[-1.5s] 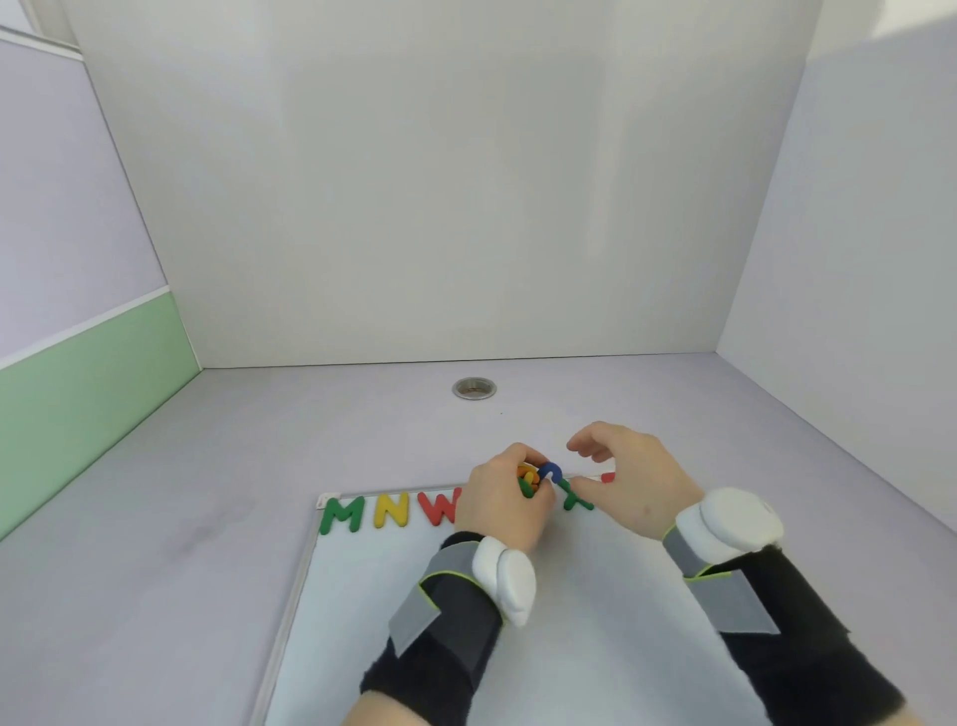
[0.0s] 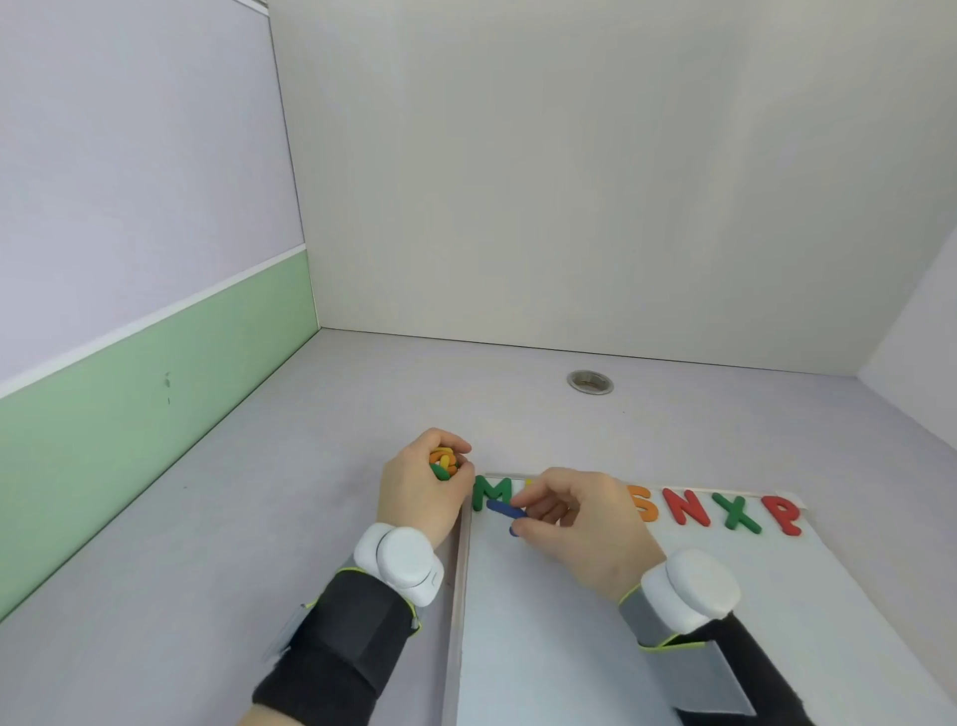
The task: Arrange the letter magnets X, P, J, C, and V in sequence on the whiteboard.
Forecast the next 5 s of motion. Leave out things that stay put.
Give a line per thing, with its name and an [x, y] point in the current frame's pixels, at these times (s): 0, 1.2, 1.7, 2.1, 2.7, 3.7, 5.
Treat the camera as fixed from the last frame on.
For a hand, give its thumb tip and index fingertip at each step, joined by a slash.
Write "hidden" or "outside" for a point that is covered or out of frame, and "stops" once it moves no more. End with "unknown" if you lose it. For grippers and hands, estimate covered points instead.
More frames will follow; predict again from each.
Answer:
bunch of colorful letter magnets: [443, 461] [444, 462] [444, 463] [443, 457] [487, 465] [498, 477] [467, 466]
blue letter J magnet: [507, 510] [500, 554] [493, 548] [491, 551] [504, 559] stops
green letter C magnet: hidden hidden hidden hidden [525, 490] [556, 479] [558, 554]
left hand: [464, 466]/[471, 450] [465, 463]/[470, 454] [466, 463]/[468, 457] [470, 449]/[473, 449] [499, 460]/[522, 453] [500, 462]/[525, 444] [471, 447]/[485, 433]
right hand: [514, 526]/[510, 513] [485, 567]/[490, 522] [478, 558]/[480, 510] [480, 546]/[488, 501] [494, 513]/[520, 505] [549, 476]/[555, 478] [529, 554]/[519, 511]

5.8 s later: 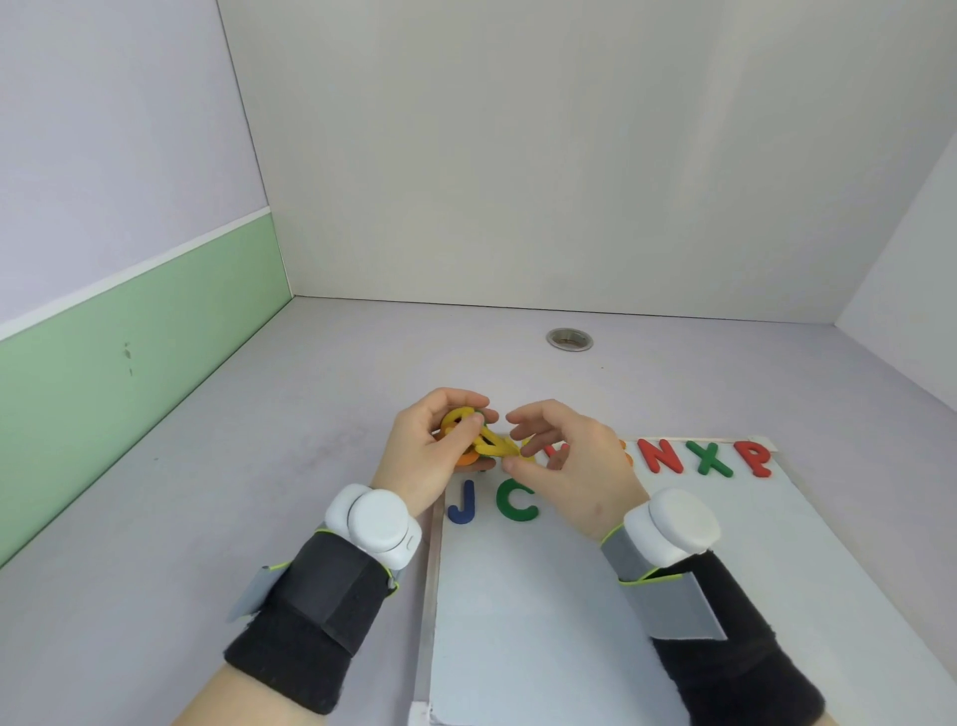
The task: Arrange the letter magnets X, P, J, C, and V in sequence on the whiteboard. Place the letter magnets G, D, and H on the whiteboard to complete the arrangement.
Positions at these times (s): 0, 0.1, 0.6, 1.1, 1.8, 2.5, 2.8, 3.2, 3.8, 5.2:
bunch of colorful letter magnets: [464, 434] [464, 435] [453, 433] [454, 430] [450, 430] [449, 431] [449, 432] [442, 429] [491, 411] [489, 416]
yellow letter V magnet: [496, 445] [494, 447] [514, 436] [498, 418] [550, 479] [543, 490] [537, 487] [537, 493] [498, 483] [498, 483]
yellow letter Y magnet: hidden hidden [471, 445] [469, 446] [468, 446] [468, 446] [468, 446] [461, 443] [506, 421] [552, 477]
left hand: [474, 417]/[488, 406] [479, 421]/[492, 409] [464, 416]/[477, 407] [465, 415]/[478, 405] [460, 415]/[463, 392] [459, 416]/[461, 393] [458, 418]/[460, 395] [455, 414]/[459, 387] [508, 393]/[503, 365] [501, 397]/[506, 383]
right hand: [500, 457]/[503, 421] [504, 461]/[502, 430] [520, 446]/[518, 415] [502, 426]/[505, 400] [554, 488]/[542, 461] [544, 496]/[541, 481] [542, 496]/[546, 498] [535, 513]/[550, 485] [499, 496]/[516, 474] [552, 491]/[543, 449]

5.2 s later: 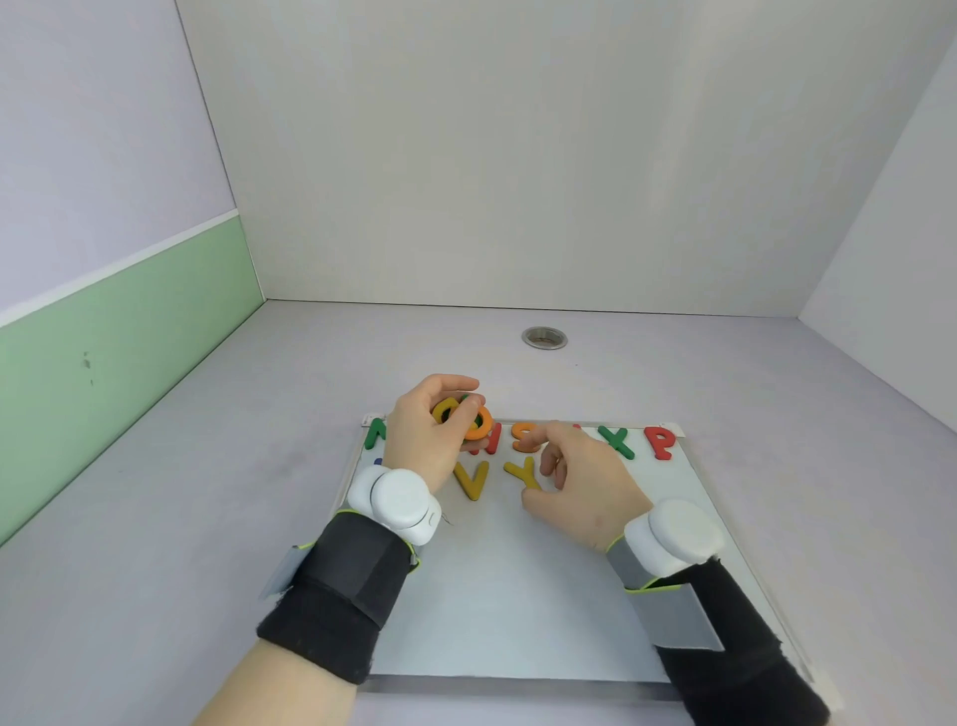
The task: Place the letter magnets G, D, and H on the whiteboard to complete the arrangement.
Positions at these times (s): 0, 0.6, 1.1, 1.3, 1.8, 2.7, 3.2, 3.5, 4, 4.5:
bunch of colorful letter magnets: [462, 416] [462, 419] [463, 424] [471, 429] [464, 425] [468, 430] [474, 426] [503, 428] hidden hidden
orange letter G magnet: [478, 424] [479, 425] [499, 439] [509, 451] [539, 432] [575, 486] stops
yellow letter D magnet: [447, 410] [447, 411] [460, 421] [471, 428] [463, 421] [466, 424] [475, 423] [511, 426] [565, 440] [619, 440]
green letter H magnet: hidden hidden hidden hidden hidden hidden hidden [493, 430] [532, 430] [542, 433]
left hand: [474, 397]/[478, 383] [476, 399]/[476, 384] [508, 415]/[498, 411] [528, 424]/[511, 421] [510, 409]/[495, 429] [503, 401]/[494, 429] [469, 422]/[496, 396] [515, 427]/[515, 389] [580, 437]/[563, 425] [595, 431]/[588, 438]
right hand: [526, 488]/[516, 447] [528, 493]/[524, 465] [522, 454]/[528, 435] [522, 448]/[521, 438] [554, 440]/[550, 419] [579, 497]/[573, 459] [572, 487]/[574, 456] [572, 482]/[576, 453] [576, 459]/[580, 467] [631, 429]/[621, 419]

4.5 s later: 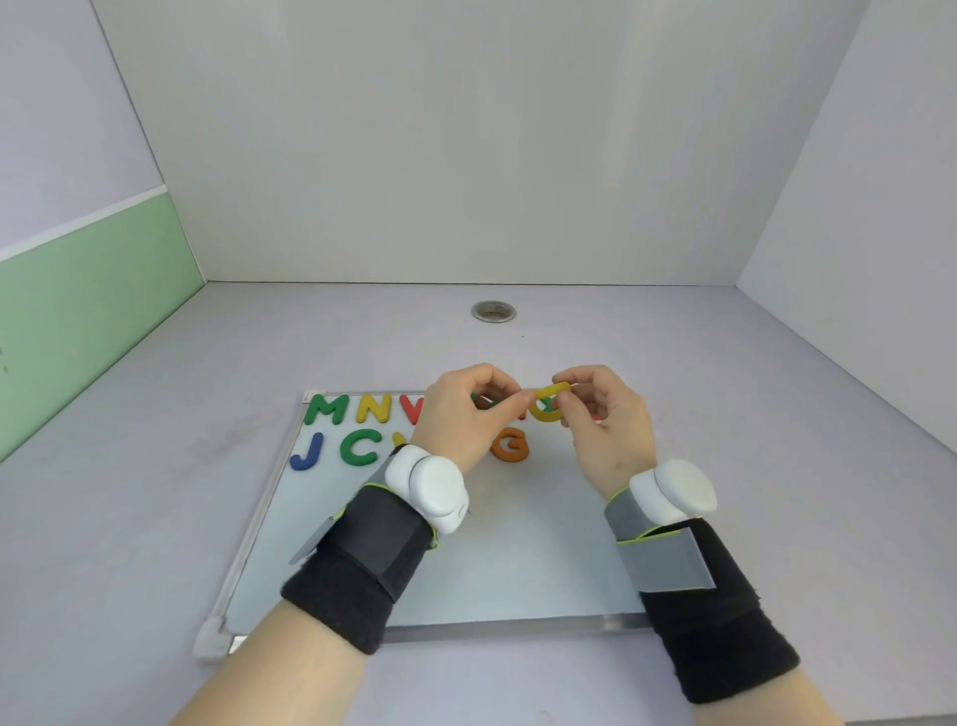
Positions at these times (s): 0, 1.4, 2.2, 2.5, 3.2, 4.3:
yellow letter D magnet: [550, 401] [566, 442] stops
green letter H magnet: [481, 400] [486, 401] [530, 420] [549, 406] [609, 443] [611, 439]
left hand: [528, 394]/[523, 401] [495, 400]/[513, 372] [532, 407]/[514, 348] [543, 408]/[522, 360] [514, 389]/[518, 386] [512, 393]/[518, 397]
right hand: [562, 391]/[551, 380] [557, 451]/[551, 416] [543, 426]/[540, 417] [566, 413]/[564, 411] [621, 420]/[619, 412] [600, 440]/[606, 418]

